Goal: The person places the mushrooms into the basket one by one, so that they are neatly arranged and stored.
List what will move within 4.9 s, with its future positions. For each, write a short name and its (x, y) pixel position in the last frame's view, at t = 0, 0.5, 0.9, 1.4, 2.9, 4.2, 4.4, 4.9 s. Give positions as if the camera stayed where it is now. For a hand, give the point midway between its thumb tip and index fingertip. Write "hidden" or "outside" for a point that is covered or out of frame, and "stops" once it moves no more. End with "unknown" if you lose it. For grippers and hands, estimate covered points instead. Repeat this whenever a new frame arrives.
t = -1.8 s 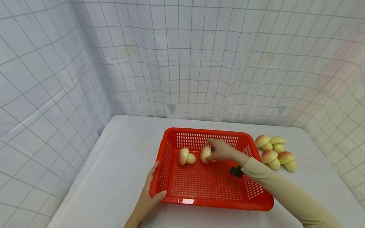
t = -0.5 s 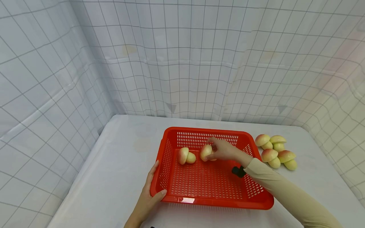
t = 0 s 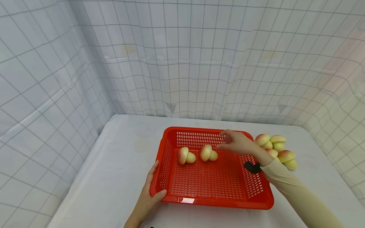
yellow and pink toy mushroom: (289, 159) (289, 159) (289, 159) (289, 159) (288, 159) (291, 154) (290, 153) (286, 151)
right hand: (213, 141) (250, 128) (278, 135) (287, 148) (285, 157) (288, 153) (287, 152) (283, 148)

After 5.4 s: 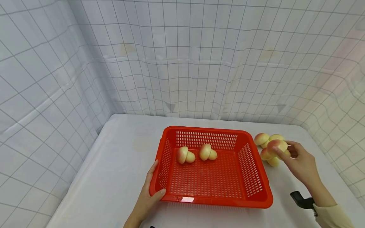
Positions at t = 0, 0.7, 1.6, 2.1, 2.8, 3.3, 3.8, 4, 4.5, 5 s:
yellow and pink toy mushroom: (278, 149) (267, 150) (249, 142) (240, 141) (231, 147) (227, 150) (225, 151) (224, 152) stops
right hand: (274, 146) (262, 146) (243, 141) (233, 141) (228, 148) (224, 150) (221, 151) (220, 152) (218, 154) (221, 153)

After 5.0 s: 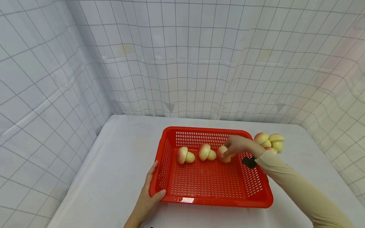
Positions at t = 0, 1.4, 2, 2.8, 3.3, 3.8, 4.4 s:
right hand: (221, 153) (219, 152) (218, 153) (219, 151) (227, 138) (266, 129) (274, 148)

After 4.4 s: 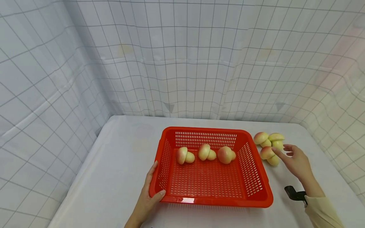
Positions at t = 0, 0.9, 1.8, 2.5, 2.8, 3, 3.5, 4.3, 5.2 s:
yellow and pink toy mushroom: (269, 156) (270, 155) (269, 154) (269, 154) (270, 154) (271, 155) (274, 154) (275, 150) (266, 146)
right hand: (273, 148) (267, 154) (264, 155) (263, 155) (264, 156) (266, 157) (268, 159) (269, 152) (260, 148)

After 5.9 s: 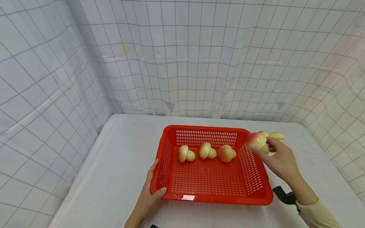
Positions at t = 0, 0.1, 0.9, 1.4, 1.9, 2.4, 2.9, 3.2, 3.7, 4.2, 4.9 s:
yellow and pink toy mushroom: (257, 142) (256, 142) (242, 142) (226, 147) (210, 153) (197, 160) (189, 167) (185, 169) (183, 173) (181, 174) (181, 175)
right hand: (250, 145) (249, 144) (234, 147) (218, 148) (203, 157) (192, 165) (186, 172) (181, 174) (178, 178) stops

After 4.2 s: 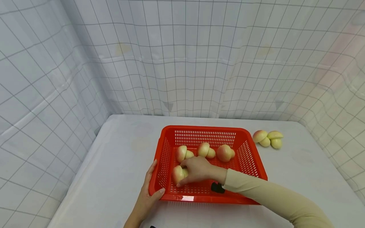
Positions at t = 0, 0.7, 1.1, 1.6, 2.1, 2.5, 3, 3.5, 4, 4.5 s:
right hand: (175, 179) (175, 178) (175, 178) (184, 175) (207, 156) (241, 131) (262, 129) (259, 133) (256, 134) (256, 134)

